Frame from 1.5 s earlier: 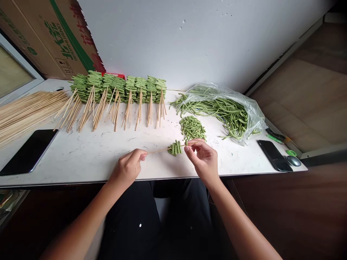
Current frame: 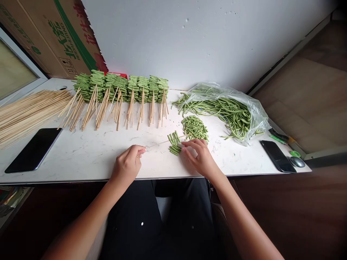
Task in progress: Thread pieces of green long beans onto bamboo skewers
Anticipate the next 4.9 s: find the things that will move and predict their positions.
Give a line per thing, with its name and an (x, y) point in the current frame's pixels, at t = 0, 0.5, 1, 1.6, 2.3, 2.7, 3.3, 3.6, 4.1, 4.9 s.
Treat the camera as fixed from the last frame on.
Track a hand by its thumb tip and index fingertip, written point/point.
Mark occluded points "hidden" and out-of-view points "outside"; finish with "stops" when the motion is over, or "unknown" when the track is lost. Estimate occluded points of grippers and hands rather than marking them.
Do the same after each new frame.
bamboo skewer with green bean pieces: (165, 142) (161, 137) (160, 136) (163, 141) (167, 146) (167, 147) (167, 146) (167, 147) stops
cut green bean piece: (177, 137) (172, 131) (172, 130) (174, 135) hidden hidden hidden hidden hidden hidden
cut green bean piece: hidden (176, 147) (174, 147) (191, 141) stops
left hand: (136, 152)/(144, 151) (131, 151)/(139, 149) (132, 150)/(140, 149) (136, 150)/(142, 151) (140, 153)/(145, 154) (138, 153)/(145, 155) (138, 153)/(145, 155) (138, 153)/(144, 155) (136, 154)/(144, 155) (132, 160)/(145, 157)
right hand: (184, 148)/(180, 144) (178, 151)/(176, 148) (175, 151)/(174, 149) (192, 141)/(192, 140) (196, 139)/(192, 139) (195, 139)/(192, 142) (195, 139)/(191, 141) (195, 139)/(192, 141) (193, 140)/(191, 142) (192, 142)/(190, 142)

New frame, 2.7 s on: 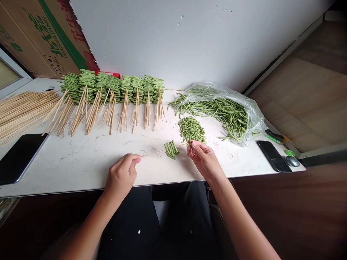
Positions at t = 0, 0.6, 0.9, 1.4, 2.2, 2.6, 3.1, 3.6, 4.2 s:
cut green bean piece: (189, 144) (190, 145) (190, 145) (188, 146) (188, 146) (185, 147) (186, 148) (180, 154) (178, 149)
left hand: (133, 159)/(140, 161) (133, 159)/(140, 161) (133, 159)/(139, 160) (130, 160)/(139, 161) (126, 166)/(141, 163) (128, 165)/(141, 165) (129, 166)/(141, 167) (132, 165)/(140, 169) (133, 165)/(140, 167)
right hand: (193, 143)/(189, 145) (192, 143)/(188, 145) (192, 143)/(189, 145) (190, 144)/(188, 145) (190, 146)/(188, 146) (185, 148)/(185, 149) (187, 151)/(185, 150) (181, 156)/(180, 154) (184, 153)/(180, 148)

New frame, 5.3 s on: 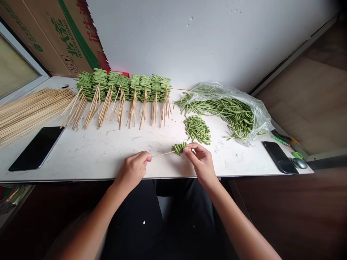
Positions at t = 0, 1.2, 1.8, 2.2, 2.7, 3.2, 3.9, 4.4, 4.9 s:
bamboo skewer with green bean pieces: (171, 152) (164, 136) (165, 135) (165, 135) (164, 134) (171, 144) stops
cut green bean piece: hidden hidden hidden (179, 143) (194, 135) stops
left hand: (142, 159)/(149, 163) (143, 151)/(147, 153) (143, 152)/(147, 153) (144, 152)/(147, 153) (145, 151)/(148, 152) (150, 157)/(151, 159) stops
right hand: (184, 149)/(185, 150) (181, 148)/(180, 149) (183, 146)/(180, 148) (185, 141)/(180, 144) (197, 135)/(194, 131) (201, 132)/(195, 131) (198, 134)/(194, 131) stops

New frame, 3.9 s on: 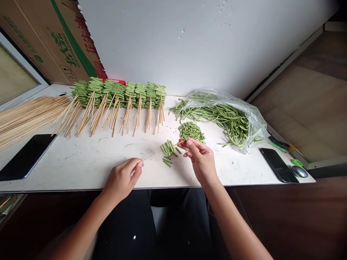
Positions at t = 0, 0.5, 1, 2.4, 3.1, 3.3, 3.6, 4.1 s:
right hand: (188, 142)/(186, 139) (187, 142)/(186, 139) (188, 142)/(186, 139) (187, 144)/(187, 141) (186, 145)/(186, 142) (187, 144)/(186, 142) (188, 143)/(186, 143) (183, 146)/(182, 145)

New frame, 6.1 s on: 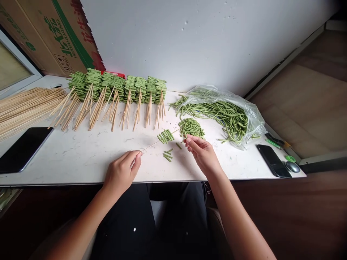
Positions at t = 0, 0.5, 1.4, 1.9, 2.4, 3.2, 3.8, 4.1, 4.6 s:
bamboo skewer with green bean pieces: (160, 140) (165, 146) (164, 147) (164, 147) (164, 147) (165, 150) stops
left hand: (139, 157)/(141, 157) (141, 159)/(143, 160) (141, 160)/(145, 159) (141, 160)/(144, 160) (141, 160)/(144, 161) (142, 161)/(144, 164) (142, 162)/(147, 160) (142, 162)/(149, 157) (143, 163)/(150, 158)
right hand: (188, 139)/(185, 136) (190, 137)/(186, 139) (189, 138)/(186, 138) (188, 139)/(186, 138) (186, 140)/(186, 138) (186, 141)/(185, 142) (185, 142)/(184, 143) (185, 142)/(184, 145) (181, 145)/(181, 148)

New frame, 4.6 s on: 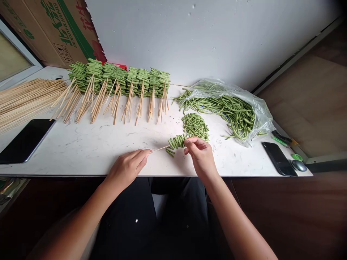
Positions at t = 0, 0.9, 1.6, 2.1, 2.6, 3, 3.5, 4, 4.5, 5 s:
bamboo skewer with green bean pieces: (170, 145) (165, 136) (168, 142) (168, 143) stops
cut green bean piece: (184, 139) (178, 130) hidden hidden hidden hidden hidden hidden hidden hidden
cut green bean piece: hidden (185, 137) (193, 133) (193, 132) (193, 132) (193, 133) (192, 134) (191, 135) stops
left hand: (145, 157)/(153, 153) (142, 153)/(148, 148) (144, 155)/(149, 152) stops
right hand: (185, 140)/(185, 143) (184, 137)/(184, 139) (195, 133)/(193, 132) (194, 135)/(194, 132) (194, 135)/(195, 131) (193, 137)/(195, 132) (193, 136)/(193, 133) (193, 135)/(191, 135) (191, 136)/(190, 136) (191, 137)/(189, 137)

